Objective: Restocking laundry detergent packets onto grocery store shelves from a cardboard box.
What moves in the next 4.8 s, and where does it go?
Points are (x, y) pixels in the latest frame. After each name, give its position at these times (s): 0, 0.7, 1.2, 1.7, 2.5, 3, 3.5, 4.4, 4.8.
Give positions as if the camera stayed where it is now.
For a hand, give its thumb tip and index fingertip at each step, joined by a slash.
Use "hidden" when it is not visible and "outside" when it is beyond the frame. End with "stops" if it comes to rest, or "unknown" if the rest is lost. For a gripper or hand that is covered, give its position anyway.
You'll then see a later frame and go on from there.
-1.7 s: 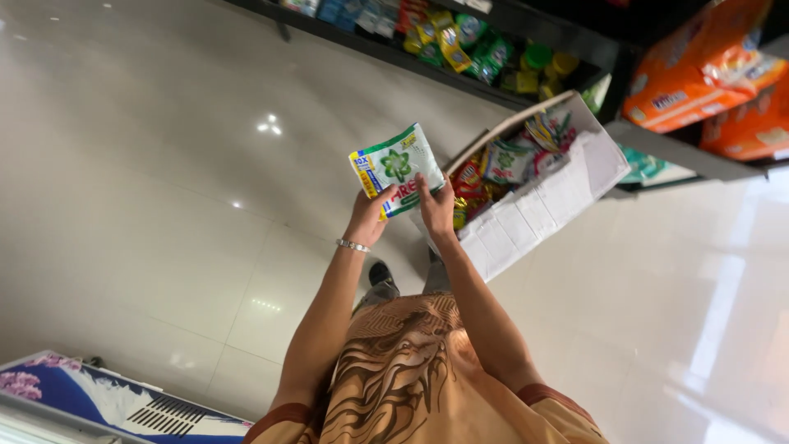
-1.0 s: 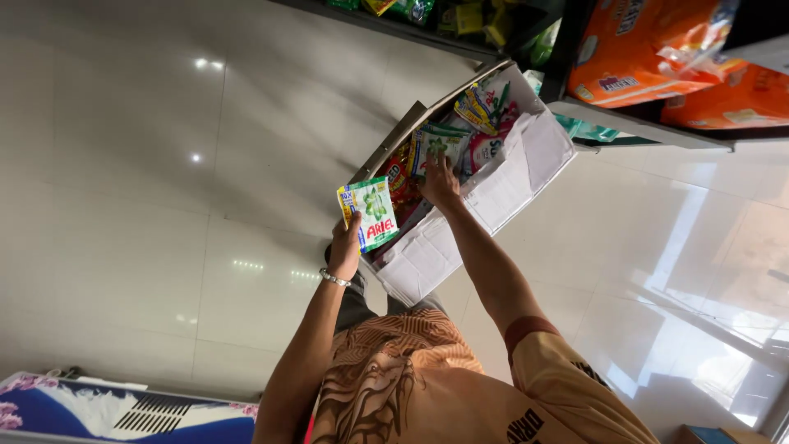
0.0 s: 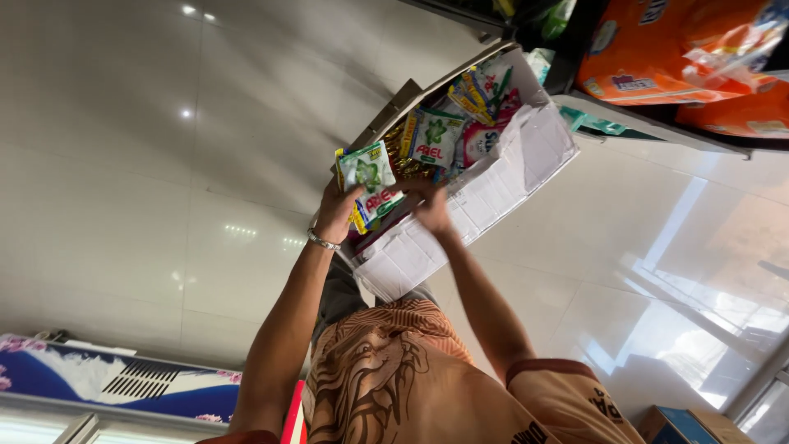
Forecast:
stack of green and white Ariel sachets: (369, 183) (347, 182) (363, 180) (372, 185) (291, 204) (258, 233) (232, 247) (242, 234) (195, 272)
green and white Ariel sachet: (433, 138) (437, 125) (364, 176) hidden hidden hidden hidden hidden hidden
green and white Ariel sachet: (481, 94) (481, 94) (481, 94) (478, 80) (367, 179) (345, 207) (249, 214) hidden hidden
green and white Ariel sachet: hidden hidden hidden hidden hidden (305, 270) (305, 270) (344, 206) (173, 328)
left hand: (362, 185)/(360, 170) (325, 180)/(333, 181) (368, 184)/(365, 180) (367, 189)/(367, 187) (285, 213)/(289, 205) (259, 241)/(261, 230) (227, 243)/(242, 225) (235, 244)/(233, 233) (209, 267)/(209, 254)
right hand: (409, 192)/(397, 179) (412, 137)/(419, 131) (401, 192)/(385, 179) (468, 105)/(481, 69) (352, 203)/(373, 175) (321, 245)/(337, 224) (200, 311)/(209, 277) (345, 209)/(350, 204) (177, 312)/(171, 297)

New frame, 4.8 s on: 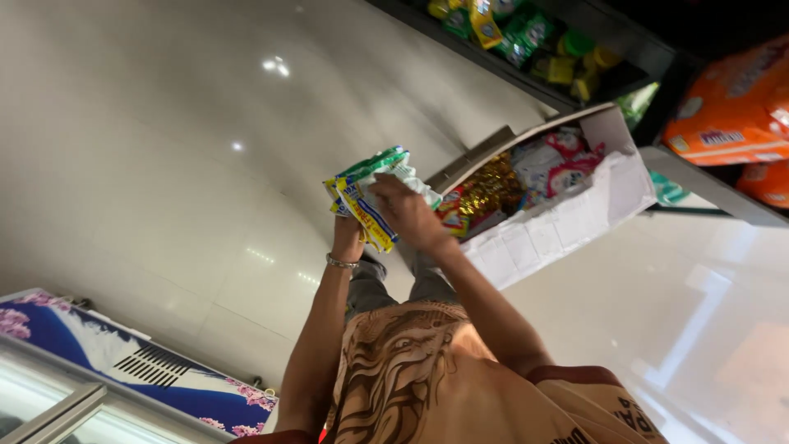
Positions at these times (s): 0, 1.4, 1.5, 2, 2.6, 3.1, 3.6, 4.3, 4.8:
stack of green and white Ariel sachets: (370, 191) (127, 57) (128, 81) (224, 273) (233, 352) (60, 236) outside outside outside
green and white Ariel sachet: (388, 203) (128, 120) (138, 162) (197, 417) outside outside outside outside outside
left hand: (361, 203)/(361, 194) (97, 55)/(141, 56) (99, 70)/(146, 74) (203, 251)/(241, 253) (220, 336)/(246, 340) (30, 217)/(57, 218) outside outside outside
right hand: (376, 203)/(373, 191) (187, 126)/(199, 119) (196, 171)/(207, 166) (236, 434)/(249, 424) outside outside outside outside outside

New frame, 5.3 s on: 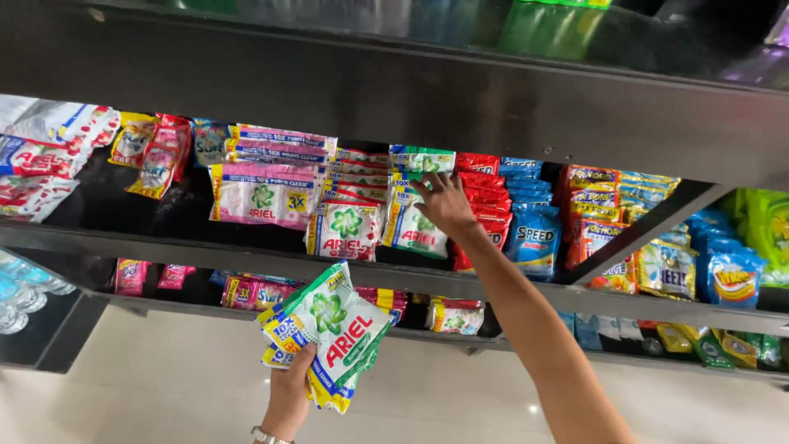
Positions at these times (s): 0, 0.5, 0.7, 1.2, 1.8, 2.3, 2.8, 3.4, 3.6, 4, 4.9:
stack of green and white Ariel sachets: (328, 334) (353, 319) (368, 307) (352, 323) (338, 310) (348, 312) (363, 328) (341, 319) (342, 316) (343, 304) (380, 302)
green and white Ariel sachet: (333, 328) (360, 308) (372, 294) (429, 218) (415, 217) (418, 224) (404, 210) (404, 210) hidden hidden hidden
green and white Ariel sachet: hidden hidden hidden (354, 322) (340, 308) (350, 312) (371, 323) (436, 194) (426, 213) (424, 233) (427, 212)
green and white Ariel sachet: hidden hidden hidden hidden hidden hidden hidden (341, 305) (340, 302) (343, 289) (374, 253)
left hand: (310, 346)/(309, 333) (330, 329)/(333, 315) (340, 315)/(347, 296) (337, 325)/(341, 309) (322, 314)/(325, 295) (330, 320)/(333, 300) (338, 348)/(350, 319) (326, 332)/(334, 312) (323, 327)/(329, 308) (327, 314)/(331, 298) (355, 311)/(369, 286)
right hand: (410, 212)/(408, 193) (400, 254)/(407, 256) (392, 293)/(397, 284) (445, 234)/(457, 219) (427, 236)/(441, 212) (396, 237)/(416, 228) (394, 315)/(403, 293) (456, 200)/(455, 190) (453, 213)/(456, 203) (414, 246)/(414, 239) (404, 252)/(409, 241)

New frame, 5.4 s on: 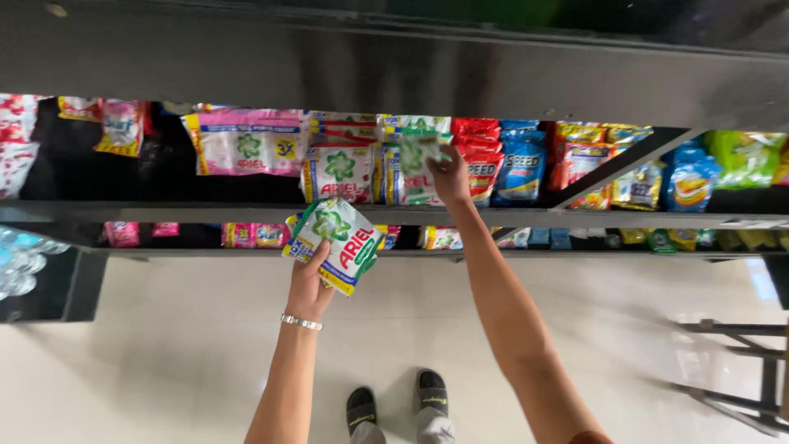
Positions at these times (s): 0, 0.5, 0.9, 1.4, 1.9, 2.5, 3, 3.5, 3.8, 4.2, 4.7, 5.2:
stack of green and white Ariel sachets: (337, 244) (340, 248) (339, 245) (378, 220) (366, 206) (398, 170) (404, 175) (408, 181) (407, 180) (403, 174) (404, 163) (414, 169)
left hand: (325, 244)/(322, 225) (323, 248)/(325, 231) (325, 249)/(325, 232) (358, 219)/(355, 213) (345, 198)/(343, 191) (384, 177)/(367, 160) (398, 183)/(372, 167) (393, 163)/(362, 143) (382, 143)/(375, 141) (374, 134)/(361, 125) (387, 166)/(367, 140) (419, 319)/(403, 289)
right hand: (432, 157)/(437, 147) (405, 174)/(414, 170) (425, 175)/(432, 168) (402, 208)/(399, 194) (441, 165)/(450, 145) (421, 172)/(440, 172) (410, 178)/(435, 167) (420, 158)/(430, 152) (426, 152)/(434, 149) (424, 139)/(440, 131) (412, 167)/(435, 133) (562, 332)/(562, 315)

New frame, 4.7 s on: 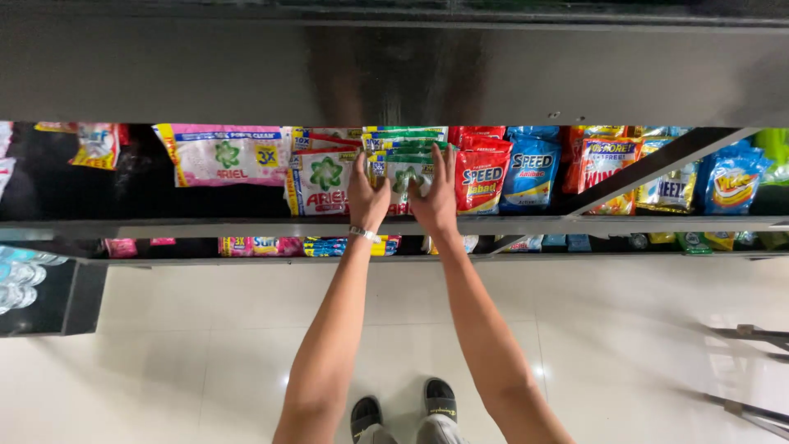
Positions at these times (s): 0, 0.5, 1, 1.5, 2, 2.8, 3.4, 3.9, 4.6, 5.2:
left hand: (384, 181)/(363, 154) (407, 382)/(389, 344) outside outside outside unknown
right hand: (410, 183)/(434, 147) (576, 388)/(576, 365) outside outside outside outside outside outside outside outside

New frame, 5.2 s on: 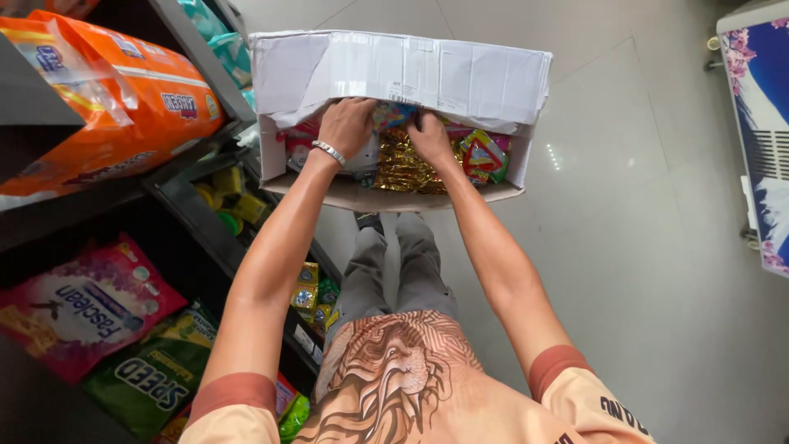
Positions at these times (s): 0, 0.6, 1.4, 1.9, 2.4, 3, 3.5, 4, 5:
bunch of blue and white sachets: (392, 118) (390, 126) (388, 135) (384, 143) (384, 143) (384, 143) (384, 143) (384, 143) (395, 147)
left hand: (368, 118)/(374, 109) (373, 104)/(374, 105) (385, 155)/(384, 120) (355, 112)/(347, 100) (348, 78)/(358, 63) (392, 56)/(386, 58) outside outside/(369, 1) (370, 42)/(373, 43)
right hand: (409, 123)/(416, 125) (378, 93)/(388, 81) (398, 139)/(412, 114) (395, 100)/(398, 93) (447, 96)/(436, 83) (397, 96)/(403, 77) (385, 72)/(399, 63) (386, 77)/(395, 68) (411, 162)/(414, 160)

